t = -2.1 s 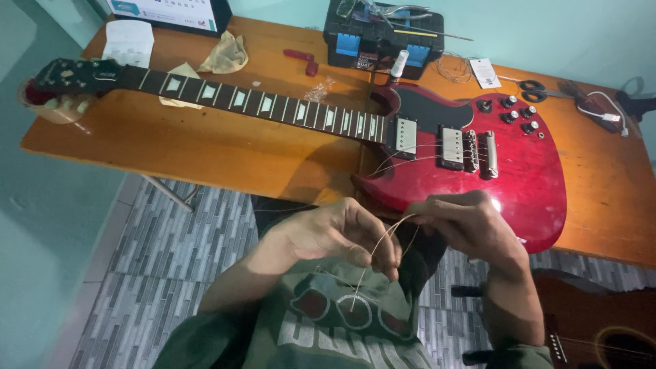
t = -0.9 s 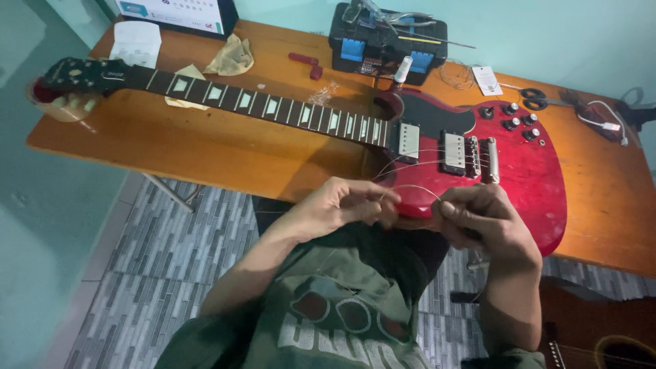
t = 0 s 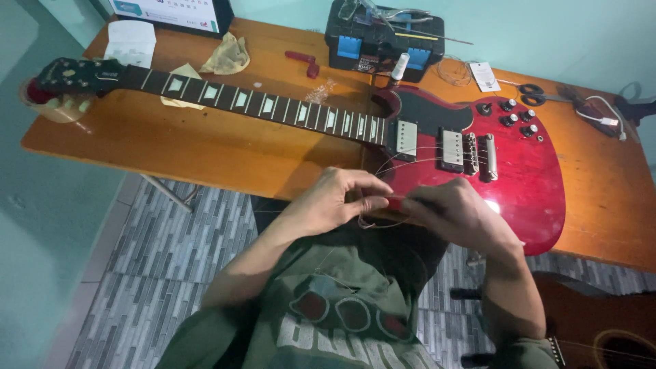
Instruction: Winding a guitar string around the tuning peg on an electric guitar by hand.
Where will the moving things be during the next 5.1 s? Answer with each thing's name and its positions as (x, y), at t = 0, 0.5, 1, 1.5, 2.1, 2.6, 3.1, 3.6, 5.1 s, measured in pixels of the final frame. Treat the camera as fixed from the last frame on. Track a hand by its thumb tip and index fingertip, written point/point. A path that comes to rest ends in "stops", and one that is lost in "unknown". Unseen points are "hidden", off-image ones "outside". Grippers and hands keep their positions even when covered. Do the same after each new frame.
coiled bronze guitar string: (387, 213) (388, 176) (397, 187) (384, 208) (373, 227) (375, 221) (384, 225) stops
left hand: (388, 202)/(392, 197) (358, 162)/(367, 165) (365, 168)/(366, 172) (388, 197)/(395, 185) (388, 197)/(393, 203) (383, 204)/(400, 196) (386, 211)/(396, 225) (384, 212)/(393, 226) (385, 211)/(389, 205)
right hand: (406, 207)/(406, 216) (405, 220)/(411, 209) (431, 210)/(422, 214) (419, 189)/(407, 190) (402, 202)/(397, 193) (409, 188)/(404, 191) (400, 202)/(395, 205) (394, 217)/(391, 201) (404, 193)/(405, 197)

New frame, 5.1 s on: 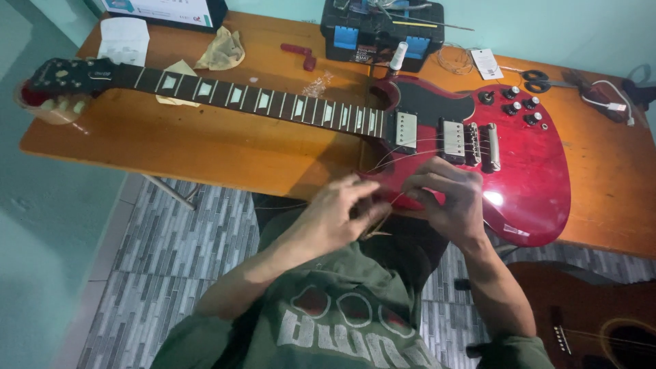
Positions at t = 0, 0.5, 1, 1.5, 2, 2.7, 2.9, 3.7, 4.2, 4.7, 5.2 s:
coiled bronze guitar string: (383, 217) (384, 221) (381, 226) (382, 221) (385, 224) (386, 227) (385, 226) (383, 229) (377, 232) (384, 229) (380, 232)
left hand: (383, 206)/(387, 200) (390, 214)/(406, 213) (386, 210)/(406, 216) (388, 218)/(413, 215) (390, 222)/(416, 227) (392, 221)/(414, 234) (389, 220)/(409, 232) (395, 221)/(408, 230) (393, 218)/(409, 228) (394, 215)/(412, 221) (397, 225)/(411, 230)
right hand: (402, 187)/(403, 192) (400, 183)/(402, 188) (412, 180)/(411, 192) (410, 185)/(405, 197) (416, 210)/(407, 202) (416, 215)/(406, 209) (403, 206)/(403, 204) (397, 208)/(400, 210) (401, 209)/(400, 208) (403, 208)/(410, 208) (402, 211)/(396, 212)

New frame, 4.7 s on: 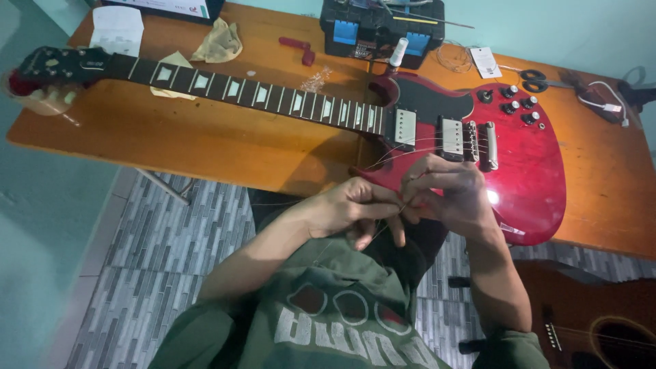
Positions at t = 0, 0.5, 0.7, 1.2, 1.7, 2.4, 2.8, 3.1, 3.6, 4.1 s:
coiled bronze guitar string: (384, 225) (380, 228) (378, 228) (387, 216) (390, 177) (371, 187) (365, 191) (383, 185) (371, 168) (383, 158)
left hand: (394, 211)/(412, 218) (397, 221)/(411, 226) (398, 219)/(411, 225) (394, 194)/(410, 198) (374, 204)/(380, 175) (364, 157)/(372, 163) (353, 163)/(366, 166) (363, 165)/(371, 173) (346, 141)/(358, 137) (355, 148)/(373, 154)
right hand: (403, 204)/(410, 205) (403, 208)/(396, 209) (400, 209)/(398, 208) (409, 190)/(413, 191) (435, 151)/(438, 153) (395, 151)/(382, 138) (381, 176)/(369, 183) (419, 142)/(399, 208) (383, 198)/(365, 187) (393, 193)/(378, 190)

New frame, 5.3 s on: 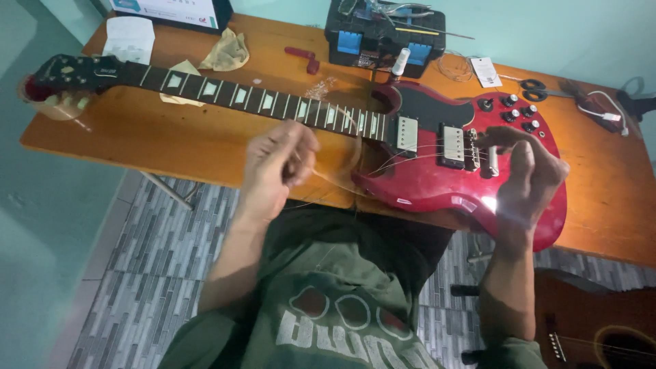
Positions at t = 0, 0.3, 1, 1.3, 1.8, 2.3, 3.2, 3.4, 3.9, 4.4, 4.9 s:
coiled bronze guitar string: (338, 159) (353, 164) (343, 139) (357, 146) (331, 157) (364, 164) (327, 146) (315, 178) (323, 179) (354, 149) (306, 101)
left hand: (292, 132)/(311, 147) (322, 147)/(337, 168) (321, 138)/(338, 152) (328, 151)/(338, 146) (319, 142)/(323, 119) (339, 160)/(348, 144) (325, 148)/(326, 143) (315, 155)/(326, 153) (322, 158)/(334, 167) (326, 155)/(345, 144) (311, 127)/(308, 102)
right hand: (518, 135)/(487, 130) (507, 125)/(508, 119) (471, 153)/(467, 144) (546, 122)/(556, 124) (590, 129)/(613, 141) (511, 154)/(499, 160) (497, 151)/(502, 150) (522, 137)/(510, 144) (503, 140)/(510, 153) (472, 173)/(473, 178) (480, 193)/(484, 194)

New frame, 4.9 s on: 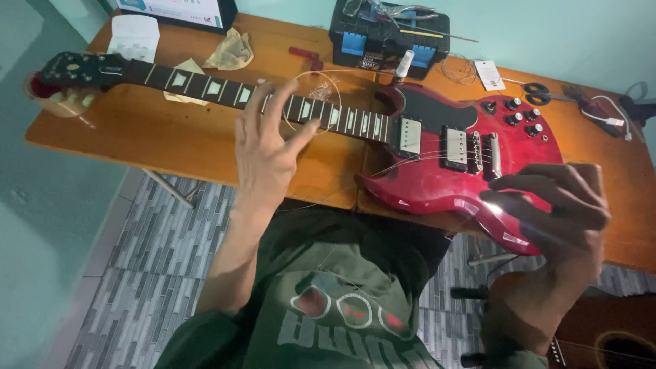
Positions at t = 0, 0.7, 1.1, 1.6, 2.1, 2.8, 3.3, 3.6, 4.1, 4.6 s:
coiled bronze guitar string: (312, 103) (376, 153) (383, 183) (391, 199) (372, 171) (361, 147) (351, 147) (341, 165) (369, 181) (371, 151)
left hand: (315, 129)/(313, 104) (373, 178)/(381, 147) (363, 190)/(370, 195) (362, 200)/(377, 201) (360, 165)/(362, 122) (341, 144)/(338, 115) (327, 139)/(319, 121) (328, 146)/(332, 137) (340, 167)/(322, 186) (354, 159)/(351, 162)
right hand: (484, 197)/(488, 198) (421, 168)/(422, 165) (397, 199)/(390, 178) (388, 206)/(389, 210) (395, 185)/(391, 194) (413, 226)/(409, 220) (562, 187)/(598, 190) (643, 186)/(640, 176) (594, 148)/(629, 134) (597, 149)/(642, 138)

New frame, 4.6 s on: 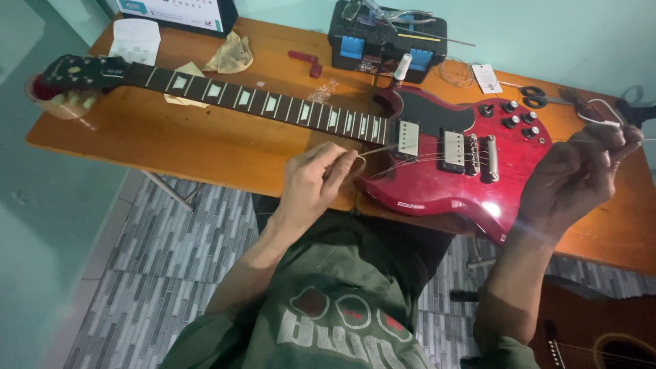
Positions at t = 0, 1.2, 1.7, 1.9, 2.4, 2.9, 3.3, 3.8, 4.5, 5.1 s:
coiled bronze guitar string: (369, 153) (301, 163) (301, 176) (342, 184) (386, 173) (389, 170) (386, 169) (382, 158) (388, 157) (376, 143)
left hand: (352, 160)/(349, 163) (287, 134)/(290, 150) (293, 141)/(291, 160) (345, 158)/(343, 173) (372, 181)/(368, 193) (389, 186)/(389, 183) (382, 177)/(382, 177) (369, 165)/(368, 168) (365, 160)/(366, 166) (321, 131)/(327, 134)
right hand: (593, 150)/(637, 139) (466, 203)/(461, 195) (440, 240)/(425, 238) (434, 190)/(452, 159) (451, 158)/(447, 150) (410, 156)/(402, 157) (405, 163)/(395, 166) (393, 176)/(397, 149) (356, 220)/(352, 233) (421, 290)/(384, 221)

